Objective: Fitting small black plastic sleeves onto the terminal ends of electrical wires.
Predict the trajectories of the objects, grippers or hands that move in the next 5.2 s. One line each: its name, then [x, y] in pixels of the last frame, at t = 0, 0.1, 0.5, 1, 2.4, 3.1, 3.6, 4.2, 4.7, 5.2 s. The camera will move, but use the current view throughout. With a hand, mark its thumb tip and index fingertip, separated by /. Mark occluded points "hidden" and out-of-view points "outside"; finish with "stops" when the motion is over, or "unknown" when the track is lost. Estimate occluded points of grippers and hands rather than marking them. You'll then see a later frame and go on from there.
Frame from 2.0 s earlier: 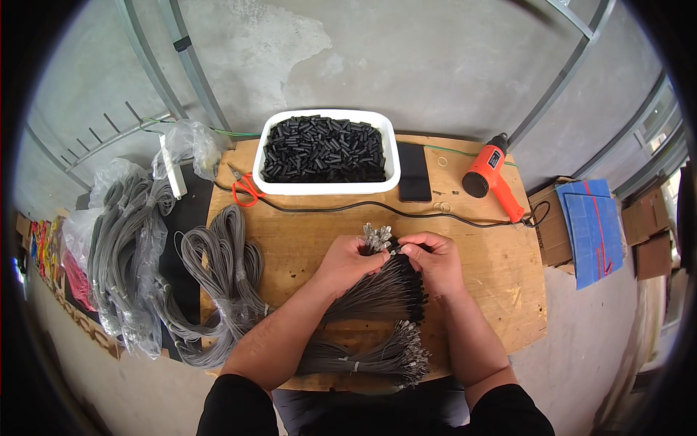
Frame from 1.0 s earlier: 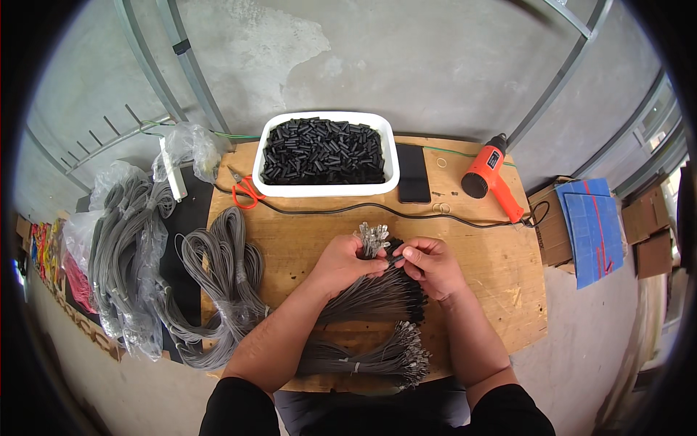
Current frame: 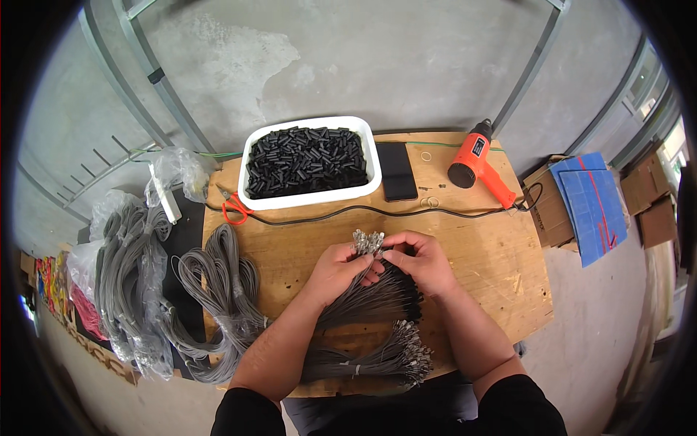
right hand: [388, 254]/[384, 245] [387, 256]/[384, 250] [388, 257]/[384, 249] [388, 256]/[388, 253] [419, 223]/[406, 222] [404, 241]/[391, 230] [396, 248]/[395, 241] [398, 246]/[393, 239] [396, 249]/[393, 243] [402, 241]/[397, 247]

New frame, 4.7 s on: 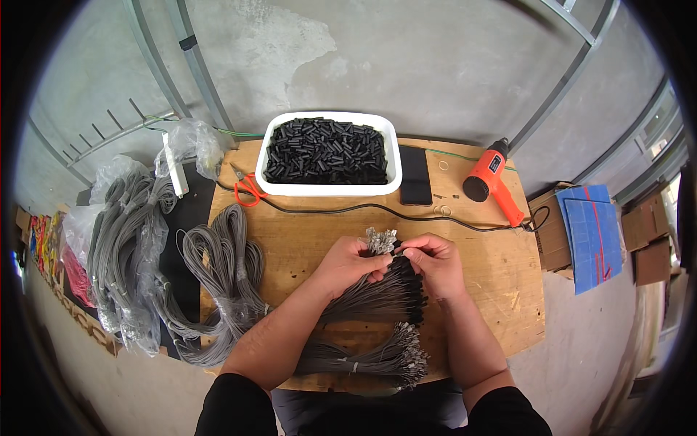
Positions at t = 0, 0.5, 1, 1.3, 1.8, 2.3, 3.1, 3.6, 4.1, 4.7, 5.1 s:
small black plastic sleeve: hidden hidden hidden hidden hidden [435, 235] [427, 234] [400, 251] [400, 249] [399, 255] [401, 255]
right hand: [407, 251]/[404, 245] [415, 244]/[409, 249] [409, 249]/[403, 252] [417, 239]/[411, 243] [399, 256]/[398, 250] [438, 234]/[436, 225] [432, 231]/[424, 230] [408, 249]/[405, 244] [407, 249]/[404, 242] [404, 252]/[404, 248] [410, 246]/[406, 248]

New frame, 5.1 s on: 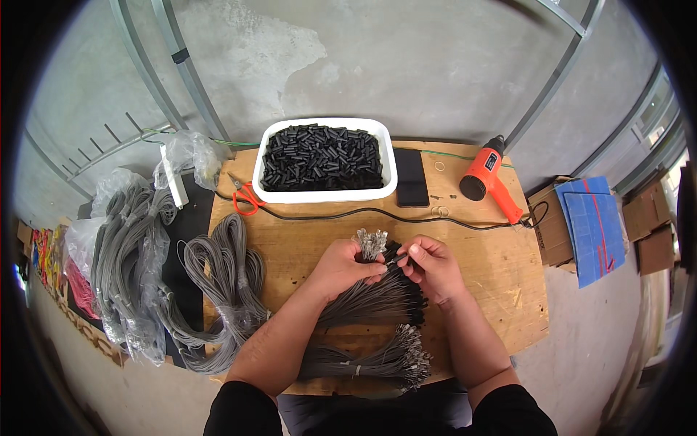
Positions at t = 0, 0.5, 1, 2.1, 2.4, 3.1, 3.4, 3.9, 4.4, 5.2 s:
left hand: [384, 268]/[381, 262] [386, 271]/[384, 265] [387, 274]/[385, 266] [372, 259]/[380, 242] [367, 263]/[372, 260] [383, 271]/[378, 262] [379, 259]/[378, 251] [381, 261]/[379, 257] [387, 263]/[383, 262] [384, 250]/[382, 249]
right hand: [408, 248]/[405, 251] [405, 252]/[402, 256] [410, 247]/[406, 249] [385, 264]/[379, 254] [369, 274]/[369, 273] [393, 258]/[392, 256] [394, 261]/[395, 250] [402, 252]/[405, 256] [398, 259]/[399, 260] [432, 233]/[430, 231]

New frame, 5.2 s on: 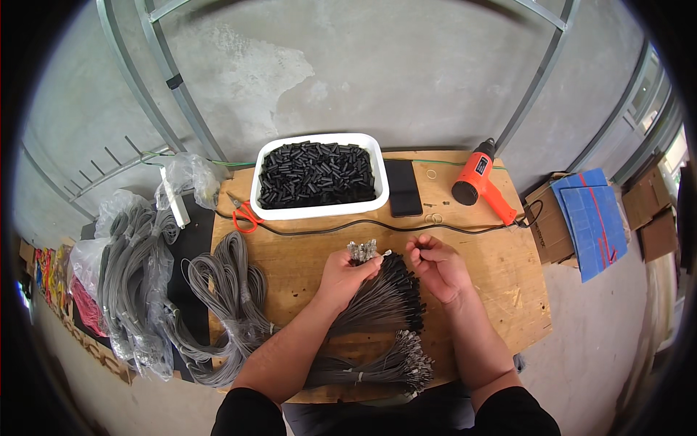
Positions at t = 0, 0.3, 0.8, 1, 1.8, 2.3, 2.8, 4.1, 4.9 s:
small black plastic sleeve: [419, 245] [425, 239] [426, 236] [412, 244] [397, 253] [398, 255] [398, 256] [397, 263] hidden
right hand: [426, 241]/[424, 238] [430, 240]/[430, 236] [431, 236]/[428, 228] [417, 243]/[409, 239] [404, 255]/[403, 247] [406, 255]/[405, 248] [405, 256]/[404, 250] [409, 252]/[404, 256] [401, 256]/[398, 249]

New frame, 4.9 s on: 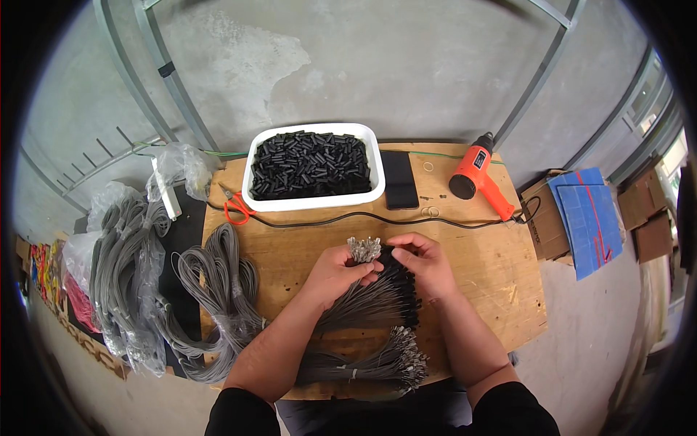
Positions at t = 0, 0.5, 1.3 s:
right hand: [397, 249]/[394, 242] [387, 261]/[386, 258] [387, 265]/[389, 264]

